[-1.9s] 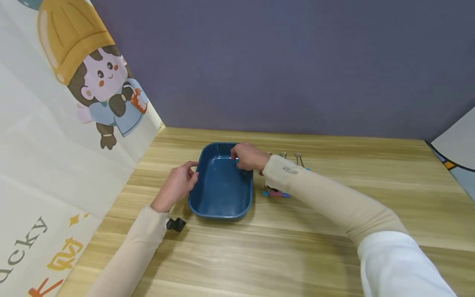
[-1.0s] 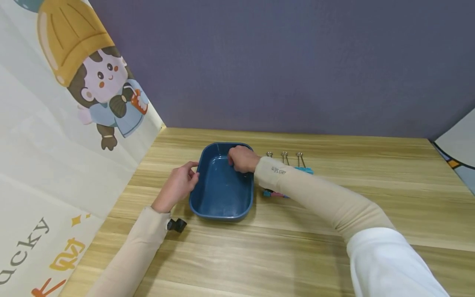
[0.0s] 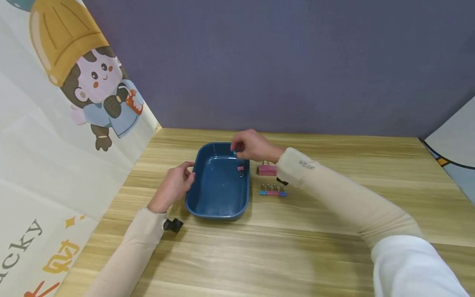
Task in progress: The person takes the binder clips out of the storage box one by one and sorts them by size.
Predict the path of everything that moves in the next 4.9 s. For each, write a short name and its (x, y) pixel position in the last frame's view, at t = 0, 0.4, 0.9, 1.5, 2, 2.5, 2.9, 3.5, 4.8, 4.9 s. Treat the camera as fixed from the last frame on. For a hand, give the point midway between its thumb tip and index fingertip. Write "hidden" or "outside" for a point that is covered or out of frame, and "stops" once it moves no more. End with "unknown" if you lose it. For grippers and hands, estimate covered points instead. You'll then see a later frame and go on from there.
small teal binder clip: (235, 152) (244, 155) (258, 160) (286, 176) (299, 191) (300, 195) (298, 193) (291, 194) stops
right hand: (236, 154) (244, 156) (259, 162) (286, 179) (301, 194) (302, 196) (300, 196) (292, 196) (267, 176) (261, 173)

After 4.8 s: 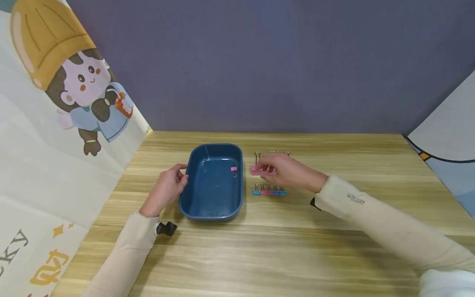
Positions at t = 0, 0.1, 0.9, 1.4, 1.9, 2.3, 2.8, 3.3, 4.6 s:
right hand: (260, 176) (254, 173) (225, 166) (223, 168) (226, 168) (224, 168) (225, 170) (223, 176) (224, 169)

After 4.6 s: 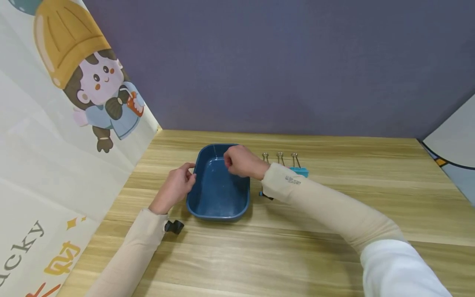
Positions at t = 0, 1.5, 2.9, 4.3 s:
small pink binder clip: hidden (283, 166) (299, 195) (297, 194)
right hand: (231, 169) (278, 172) (305, 203) (299, 200)

